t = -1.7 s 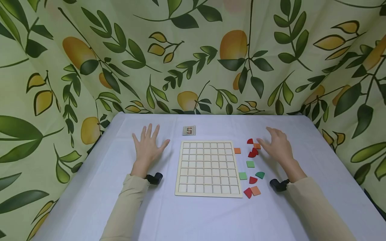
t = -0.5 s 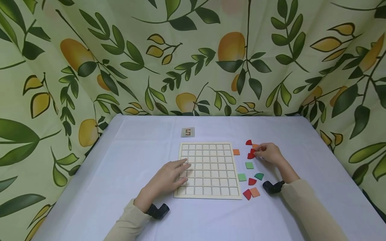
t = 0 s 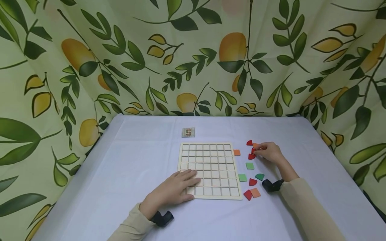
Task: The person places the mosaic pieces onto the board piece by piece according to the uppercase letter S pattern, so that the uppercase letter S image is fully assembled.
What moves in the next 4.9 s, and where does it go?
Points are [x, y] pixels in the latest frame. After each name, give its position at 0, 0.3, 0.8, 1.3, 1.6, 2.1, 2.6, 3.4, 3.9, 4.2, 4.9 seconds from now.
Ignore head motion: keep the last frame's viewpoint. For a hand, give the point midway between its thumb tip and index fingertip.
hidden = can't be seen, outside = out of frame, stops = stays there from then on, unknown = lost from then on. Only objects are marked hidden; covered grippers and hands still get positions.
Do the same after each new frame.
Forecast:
red quarter-circle tile: [253, 151] [254, 151] [251, 149] [242, 149] [234, 152] [223, 154] [214, 152] stops
right hand: [259, 153] [258, 153] [255, 151] [245, 151] [237, 154] [225, 156] [216, 154] [215, 154] [217, 154] [224, 155] [240, 154]

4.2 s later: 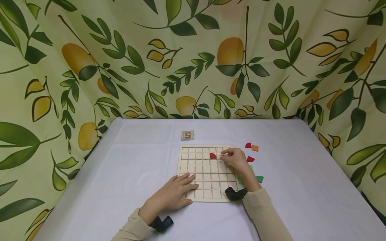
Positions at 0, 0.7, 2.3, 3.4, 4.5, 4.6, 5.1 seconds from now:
orange square tile: [236, 155] [236, 155] [235, 153] [219, 154] [209, 155] [208, 155] [206, 155]
right hand: [223, 157] [239, 156] [240, 156] [222, 156] [213, 157] stops

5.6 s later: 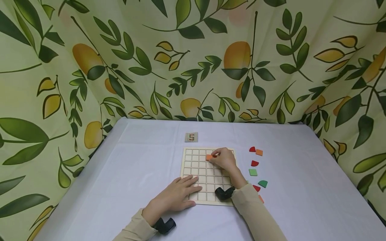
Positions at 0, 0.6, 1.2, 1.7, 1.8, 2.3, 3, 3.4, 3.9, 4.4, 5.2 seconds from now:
right hand: [213, 159] [213, 159] [214, 160] [221, 164] [223, 165] [236, 165] [252, 157] [255, 155] [258, 150] stops

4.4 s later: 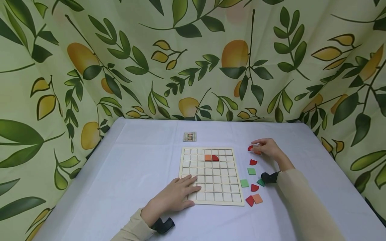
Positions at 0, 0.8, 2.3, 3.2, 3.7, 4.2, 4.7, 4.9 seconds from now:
red quarter-circle tile: [250, 148] [250, 149] [243, 146] [231, 146] [227, 148] [219, 149] [213, 151] [210, 153]
right hand: [255, 147] [255, 150] [247, 147] [236, 147] [230, 148] [222, 151] [217, 153] [214, 154]

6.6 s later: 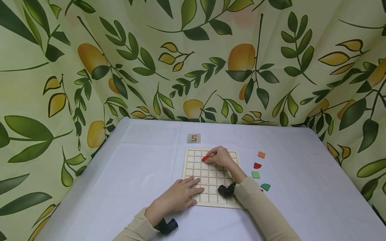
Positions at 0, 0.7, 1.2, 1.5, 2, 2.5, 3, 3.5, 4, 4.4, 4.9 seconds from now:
right hand: [208, 160] [207, 160] [209, 161] [213, 164] [223, 169] [234, 172] [248, 173] [256, 176] [259, 175] [261, 176] [262, 177]

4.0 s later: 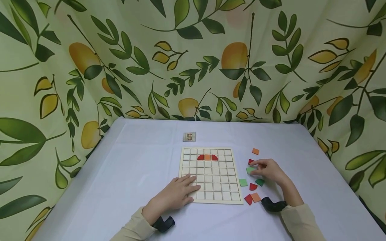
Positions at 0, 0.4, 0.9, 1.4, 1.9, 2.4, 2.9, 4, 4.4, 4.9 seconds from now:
light green square tile: [250, 170] [251, 171] [250, 170] [250, 170] [246, 168] [236, 165] [226, 165] [210, 164] [206, 162] [203, 163]
right hand: [253, 171] [256, 172] [256, 173] [256, 173] [251, 171] [241, 169] [230, 169] [214, 167] [210, 165] [207, 165]

